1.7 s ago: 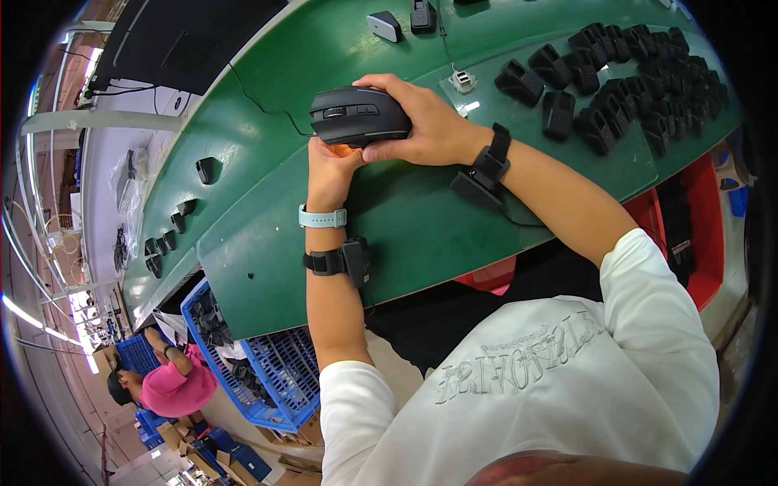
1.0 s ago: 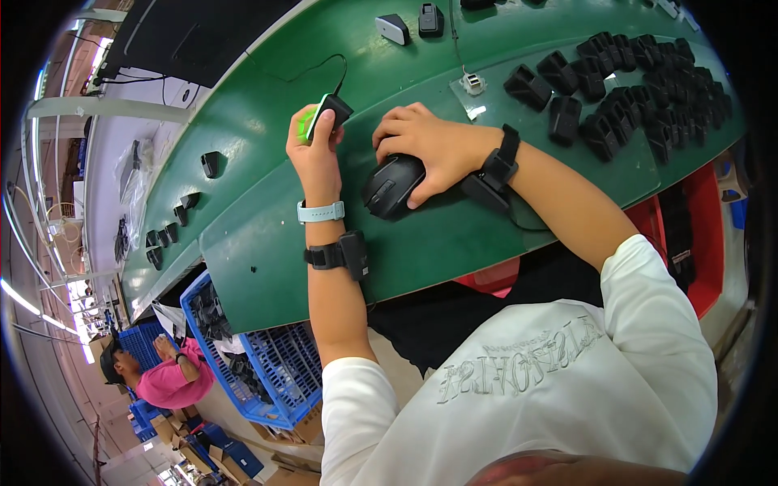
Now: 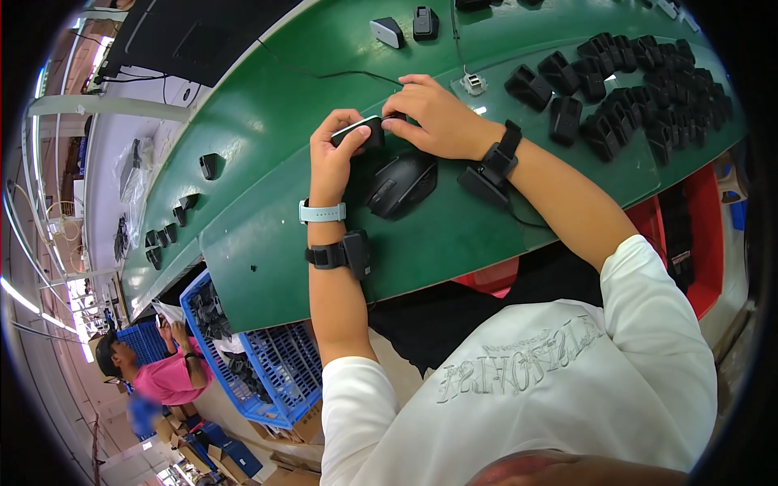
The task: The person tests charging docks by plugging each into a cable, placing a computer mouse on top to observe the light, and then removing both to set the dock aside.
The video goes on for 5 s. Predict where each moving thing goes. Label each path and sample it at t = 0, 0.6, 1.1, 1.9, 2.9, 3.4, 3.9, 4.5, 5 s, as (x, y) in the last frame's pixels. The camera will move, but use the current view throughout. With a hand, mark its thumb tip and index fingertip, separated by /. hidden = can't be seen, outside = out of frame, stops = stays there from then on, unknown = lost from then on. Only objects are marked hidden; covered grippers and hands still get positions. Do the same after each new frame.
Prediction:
black charging dock: (360, 134) (362, 135) (362, 121) (358, 122) (346, 119) (294, 131) (274, 120) stops
black charging dock: (388, 32) (388, 32) (388, 32) (388, 32) (388, 32) (388, 32) (388, 32) (385, 24) (401, 94)
thin black charging cable: (359, 73) (352, 77) (357, 75) (354, 72) (361, 69) (389, 57) (405, 60) (404, 74) (391, 54)
left hand: (365, 126)/(362, 122) (372, 126)/(368, 122) (386, 143)/(362, 108) (389, 140)/(358, 109) (366, 130)/(334, 96) (291, 115)/(273, 124) (274, 128)/(280, 134) (360, 47)/(339, 33) (336, 124)/(341, 89)
right hand: (390, 127)/(392, 120) (393, 131)/(395, 124) (391, 121)/(394, 114) (390, 120)/(394, 114) (386, 112)/(399, 107) (389, 124)/(396, 116) (385, 129)/(391, 123) (383, 140)/(380, 132) (386, 108)/(387, 104)

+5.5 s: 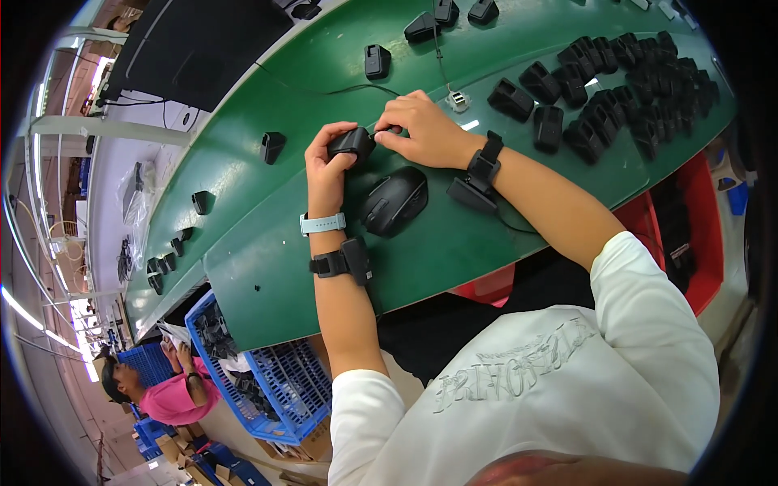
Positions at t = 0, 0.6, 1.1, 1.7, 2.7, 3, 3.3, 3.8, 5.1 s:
black computer mouse: (395, 202) (395, 202) (373, 121) (379, 99) (367, 128) (364, 127) (365, 117) (386, 197) (397, 189)
black charging dock: (351, 146) (336, 135) (327, 133) (366, 130) (349, 157) (346, 156) (349, 145) (322, 139) (358, 141)
thin black charging cable: (360, 86) (337, 90) (310, 79) (290, 123) (286, 128) (286, 128) (286, 128) (286, 128) (330, 101)
left hand: (352, 157)/(354, 127) (334, 135)/(333, 124) (317, 138)/(323, 119) (373, 143)/(351, 120) (378, 151)/(363, 133) (375, 153)/(357, 134) (376, 149)/(354, 123) (332, 130)/(327, 124) (361, 134)/(353, 115)
right hand: (382, 139)/(385, 134) (387, 173)/(366, 129) (391, 142)/(369, 115) (381, 118)/(377, 84) (373, 161)/(362, 96) (372, 164)/(361, 97) (373, 153)/(366, 87) (407, 203)/(369, 177) (389, 138)/(386, 128)

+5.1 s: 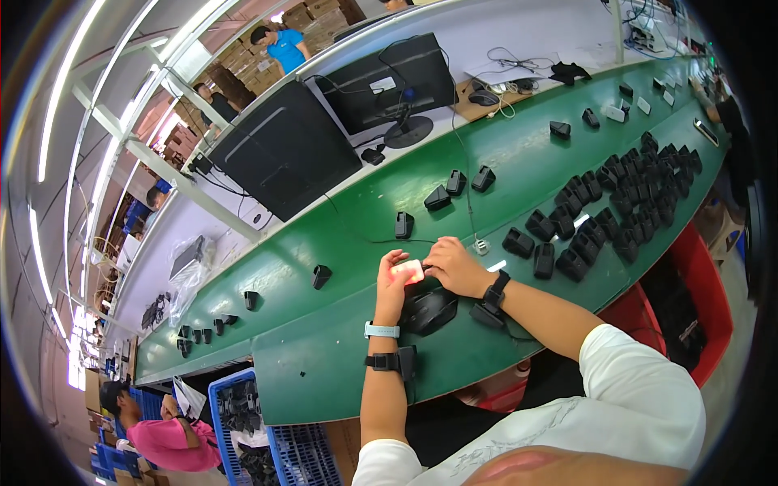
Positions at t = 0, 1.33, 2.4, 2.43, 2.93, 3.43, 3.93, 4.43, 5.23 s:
thin black charging cable: (391, 241) (395, 243) (397, 245) (398, 246) (399, 245) (396, 247) (398, 247) (398, 248) (407, 247)
left hand: (408, 268)/(404, 253) (410, 277)/(413, 262) (409, 269)/(407, 264) (408, 269)/(407, 264) (411, 268)/(409, 264) (411, 268)/(409, 265) (413, 268)/(411, 266) (414, 267)/(413, 265) (405, 288)/(393, 268)

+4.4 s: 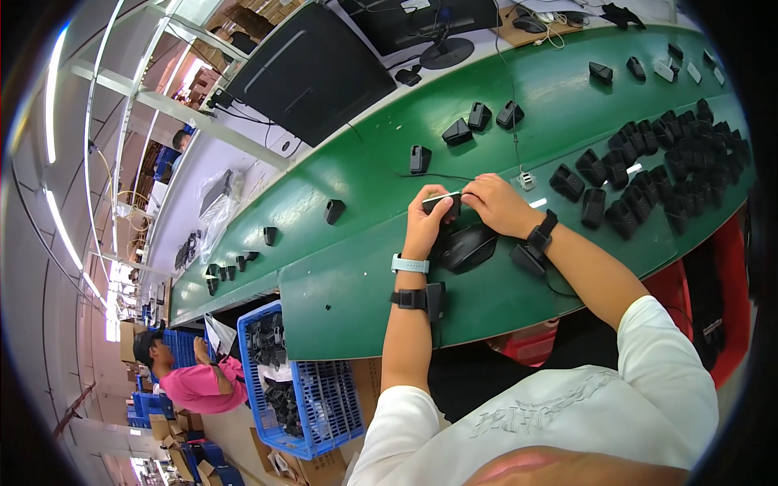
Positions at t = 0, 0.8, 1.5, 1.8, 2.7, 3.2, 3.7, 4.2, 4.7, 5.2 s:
black computer mouse: (467, 248) (467, 248) (467, 248) (467, 248) (467, 248) (467, 248) (467, 248) (467, 248) (467, 248) (456, 218)
black charging dock: (442, 204) (435, 202) (366, 200) stops
black charging dock: (419, 159) (419, 159) (409, 161) (426, 173) (447, 204) (449, 202) (448, 197) (449, 200) (442, 195) (414, 197)
thin black charging cable: (432, 175) (440, 175) (452, 175) (456, 164) (434, 163) (436, 160) (437, 160) (442, 161) (439, 165) (413, 148)
left hand: (449, 198)/(448, 196) (438, 221)/(425, 198) (414, 169)/(395, 153) (432, 188)/(418, 163) (443, 217)/(449, 190) (440, 217)/(450, 188) (443, 210)/(447, 182) (445, 214)/(445, 187) (442, 207)/(434, 181) (403, 192)/(412, 179)
right hand: (466, 198)/(469, 197) (460, 197)/(464, 195) (456, 205)/(459, 207) (460, 193)/(461, 192) (465, 203)/(468, 201) (465, 205)/(467, 201) (464, 197)/(465, 193) (467, 197)/(469, 192) (464, 190)/(463, 173) (470, 240)/(446, 211)

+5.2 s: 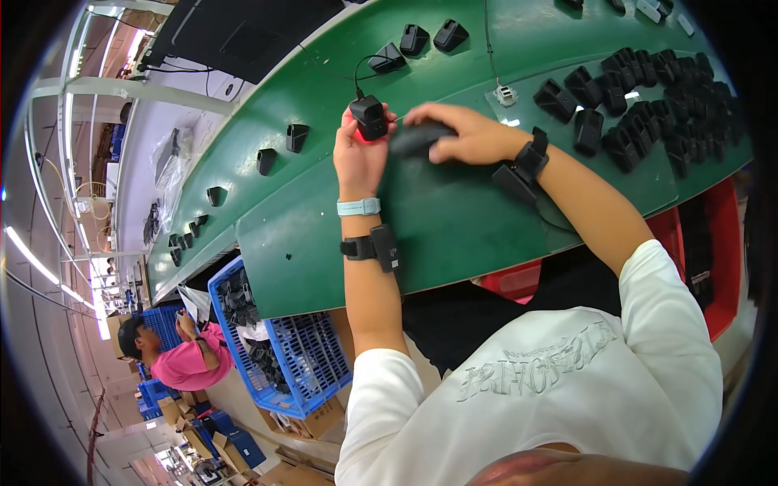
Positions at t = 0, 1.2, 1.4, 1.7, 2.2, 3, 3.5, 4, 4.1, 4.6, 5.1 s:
black computer mouse: (422, 139) (418, 115) (419, 111) (417, 118) (421, 105) (440, 173) stops
black charging dock: (368, 118) (402, 138) (405, 135) (403, 140) (411, 125) (407, 127) (408, 126) (409, 124) (410, 124) (427, 127) (426, 125)
thin black charging cable: (362, 60) (357, 83) (357, 83) (357, 83) (357, 83) (398, 77) (401, 79) stops
left hand: (355, 113)/(366, 98) (424, 133)/(413, 109) (424, 134)/(415, 110) (420, 135)/(411, 111) (421, 130)/(410, 105) (414, 128)/(406, 119) (419, 130)/(410, 121) (421, 139)/(408, 114) (420, 140)/(409, 111) (434, 143)/(425, 113) (435, 143)/(423, 110)
right hand: (441, 164)/(410, 132) (422, 145)/(414, 83) (421, 146)/(415, 82) (421, 151)/(412, 85) (423, 137)/(422, 76) (436, 119)/(432, 102) (435, 124)/(433, 115) (435, 129)/(432, 122) (435, 132)/(434, 125) (434, 133)/(428, 114) (432, 132)/(425, 113)

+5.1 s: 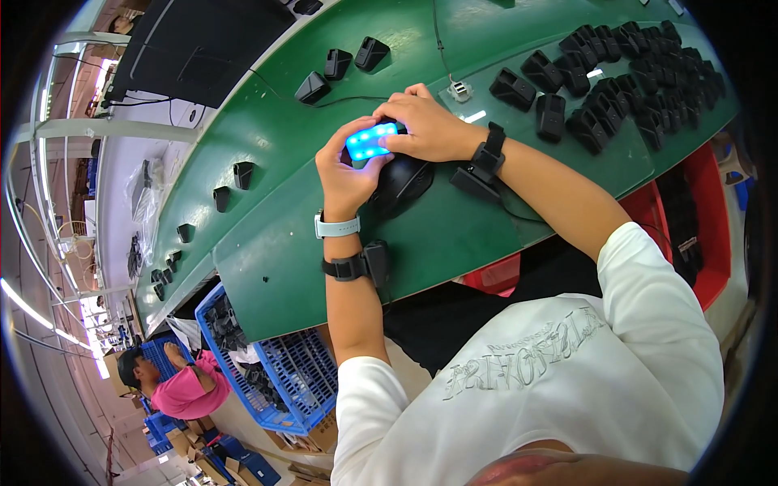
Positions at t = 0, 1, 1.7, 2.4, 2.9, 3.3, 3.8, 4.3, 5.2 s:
black computer mouse: (402, 183) (402, 183) (402, 183) (402, 183) (402, 183) (402, 183) (402, 183) (402, 183) (389, 97)
black charging dock: (372, 141) (354, 139) (355, 140) (356, 141) (345, 139) (247, 160) (251, 166) stops
black charging dock: (312, 89) (312, 89) (312, 89) (312, 89) (312, 89) (312, 89) (346, 100) (364, 123) (306, 152)
thin black charging cable: (348, 98) (343, 102) (343, 103) (342, 106) (345, 105) (346, 88) (384, 69) (378, 77) (319, 65)
left hand: (390, 153)/(373, 121) (372, 140)/(357, 126) (371, 141)/(358, 128) (370, 143)/(359, 129) (365, 156)/(348, 128) (257, 146)/(241, 155) (331, 118)/(322, 110) (360, 140)/(358, 118) (328, 121)/(333, 111)
right hand: (385, 143)/(378, 123) (382, 131)/(384, 125) (383, 133)/(381, 125) (385, 134)/(381, 126) (380, 128)/(380, 121) (384, 99)/(388, 101) (386, 105)/(387, 105) (386, 123)/(390, 121) (396, 111)/(377, 84)

